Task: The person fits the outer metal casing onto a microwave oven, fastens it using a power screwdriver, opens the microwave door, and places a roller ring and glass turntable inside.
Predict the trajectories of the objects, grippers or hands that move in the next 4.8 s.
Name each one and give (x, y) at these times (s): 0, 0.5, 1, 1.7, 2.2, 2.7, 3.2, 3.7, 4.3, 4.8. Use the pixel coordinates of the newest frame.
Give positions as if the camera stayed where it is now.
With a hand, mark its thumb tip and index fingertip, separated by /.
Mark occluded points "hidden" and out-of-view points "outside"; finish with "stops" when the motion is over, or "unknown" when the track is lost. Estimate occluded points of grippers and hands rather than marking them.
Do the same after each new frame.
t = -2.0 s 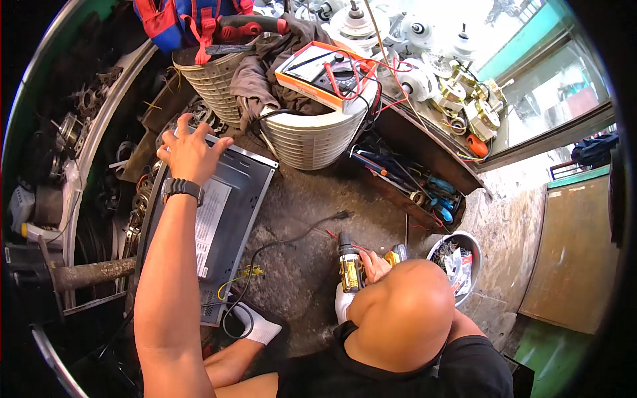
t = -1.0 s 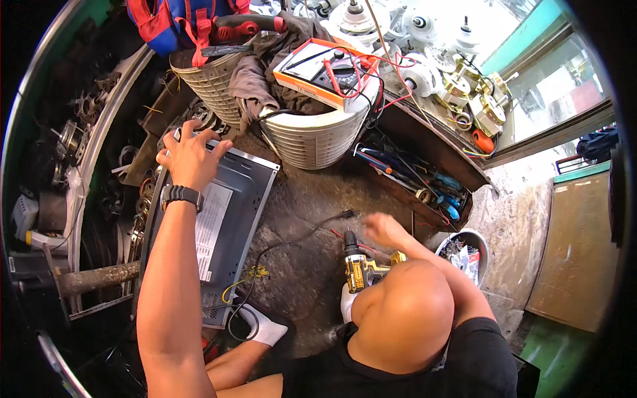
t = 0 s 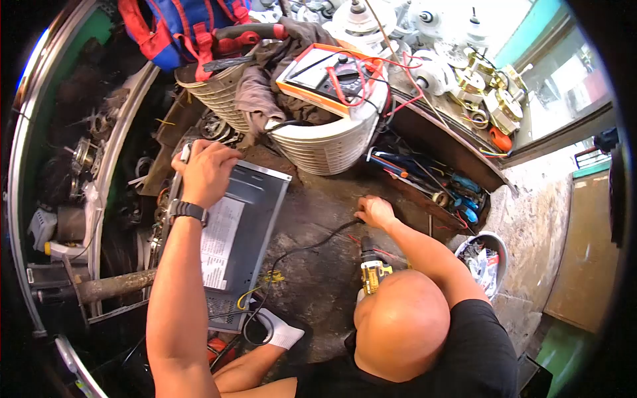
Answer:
yellow and black cordless drill: (373, 274) (373, 274) (373, 274) (373, 274) (373, 274) (374, 275) (393, 205) (357, 182) (347, 178) (347, 180)
left hand: (233, 160)/(235, 157) (238, 165)/(235, 162) (236, 167)/(235, 163) (233, 167)/(232, 166) stops
right hand: (358, 214)/(363, 209) (304, 194)/(304, 191) (288, 182)/(291, 181) (288, 180)/(288, 180) (295, 179)/(293, 179) (394, 286)/(394, 274) (384, 236)/(375, 218) (353, 213)/(345, 193) (343, 209)/(337, 191) (344, 212)/(337, 184)

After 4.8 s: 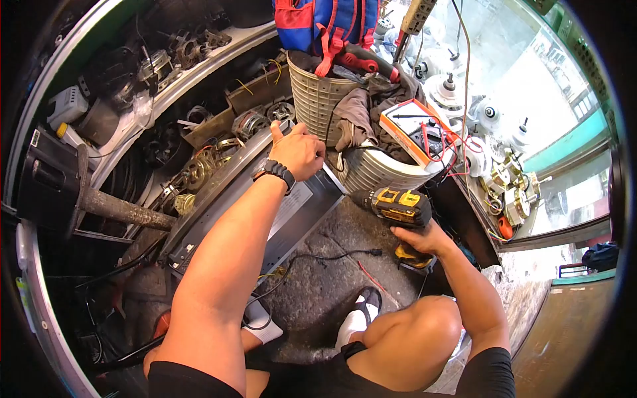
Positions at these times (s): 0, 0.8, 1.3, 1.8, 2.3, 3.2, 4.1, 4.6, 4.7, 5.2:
yellow and black cordless drill: (401, 211) (403, 207) (371, 303) (367, 306) (367, 306) (367, 306) (367, 306) (367, 306) (367, 306) (396, 274)
left hand: (316, 160)/(316, 161) (318, 161)/(318, 160) (307, 134)/(295, 115) (303, 134)/(284, 117) (300, 132)/(295, 113) (287, 135)/(276, 117) (279, 138)/(275, 127) (277, 134)/(272, 131) stops
right hand: (393, 234)/(393, 211) (400, 234)/(400, 212) (379, 316)/(375, 289) (385, 237)/(388, 234) (384, 234)/(387, 230) (292, 133)/(291, 130) (279, 131)/(286, 128) (376, 296)/(377, 282) (383, 319)/(378, 298) (394, 295)/(391, 275)

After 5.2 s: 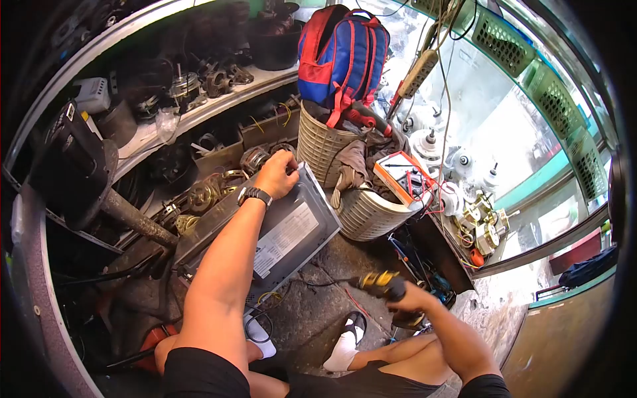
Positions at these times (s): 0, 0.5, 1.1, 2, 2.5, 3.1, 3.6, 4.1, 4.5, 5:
yellow and black cordless drill: (386, 289) (351, 175) (345, 168) (339, 163) (339, 160) (344, 163) (340, 175) (342, 207) (371, 309) (349, 316)
left hand: (296, 173)/(292, 168) (295, 173)/(292, 168) (294, 172)/(291, 167) (283, 164)/(290, 158) (282, 164)/(290, 158) (272, 178)/(272, 175) (173, 268)/(172, 255) (199, 284)/(196, 276) (203, 283)/(210, 283) (211, 282)/(203, 274)
right hand: (385, 307)/(381, 292) (339, 193)/(339, 186) (339, 188)/(337, 181) (336, 187)/(335, 181) (332, 186)/(328, 174) (333, 185)/(332, 178) (328, 201)/(332, 196) (328, 222)/(333, 209) (371, 316)/(372, 295) (362, 313)/(360, 301)

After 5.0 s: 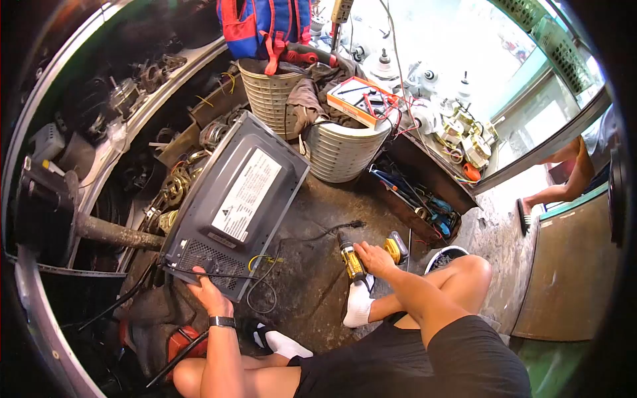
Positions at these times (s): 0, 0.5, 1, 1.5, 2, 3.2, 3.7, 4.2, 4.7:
left hand: (194, 267)/(188, 262) (197, 264)/(189, 262) (200, 266)/(192, 259) (205, 265)/(196, 261) (202, 265)/(190, 262) (204, 265)/(200, 265) (202, 283)/(222, 266) (203, 285)/(226, 270) (166, 281)/(157, 273)
right hand: (364, 257)/(358, 245) (361, 205)/(364, 205) (358, 204)/(363, 204) (364, 210)/(368, 204) (356, 208)/(359, 204) (248, 299)/(247, 299) (246, 300)/(242, 299) (243, 297)/(243, 299) (242, 298)/(249, 297)

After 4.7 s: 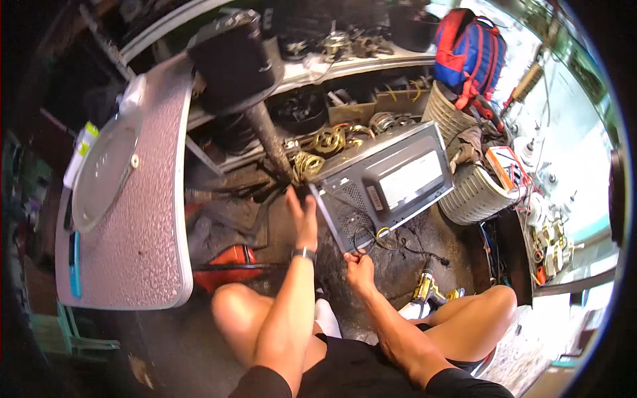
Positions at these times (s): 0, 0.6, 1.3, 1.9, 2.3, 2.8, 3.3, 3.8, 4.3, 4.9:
yellow and black cordless drill: (426, 290) (426, 290) (426, 290) (426, 290) (426, 290) (426, 290) (426, 290) (426, 290) (419, 302) (370, 308)
left hand: (310, 197)/(292, 188) (331, 209)/(318, 202) (329, 208)/(316, 206) (328, 209)/(315, 205) (328, 209)/(313, 203) (324, 210)/(312, 204) (325, 209)/(317, 204) (326, 209)/(314, 203) stops
right hand: (345, 255)/(349, 258) (348, 255)/(349, 261) (349, 256)/(349, 254) (349, 256)/(349, 256) (349, 255)/(352, 254) (347, 259)/(352, 258) (348, 259)/(356, 257) (433, 293)/(435, 288) (424, 313)/(428, 294) (370, 318)/(374, 291)

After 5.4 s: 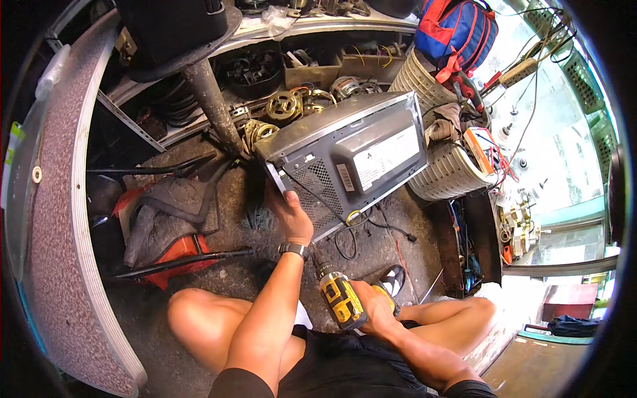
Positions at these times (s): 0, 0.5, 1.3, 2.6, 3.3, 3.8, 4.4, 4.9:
yellow and black cordless drill: (343, 299) (343, 296) (345, 290) (385, 278) stops
left hand: (292, 193)/(269, 180) (291, 193)/(270, 181) (291, 194)/(270, 181) (271, 165)/(275, 147) (291, 165)/(275, 149) (274, 170)/(269, 149) (283, 165)/(279, 149) (264, 162)/(273, 152)
right hand: (350, 313)/(348, 283) (347, 309)/(350, 286) (343, 301)/(352, 287) (424, 227)/(426, 227) (421, 226)/(424, 225) (423, 223)/(427, 224) (382, 196)/(381, 192) (288, 155)/(292, 137)

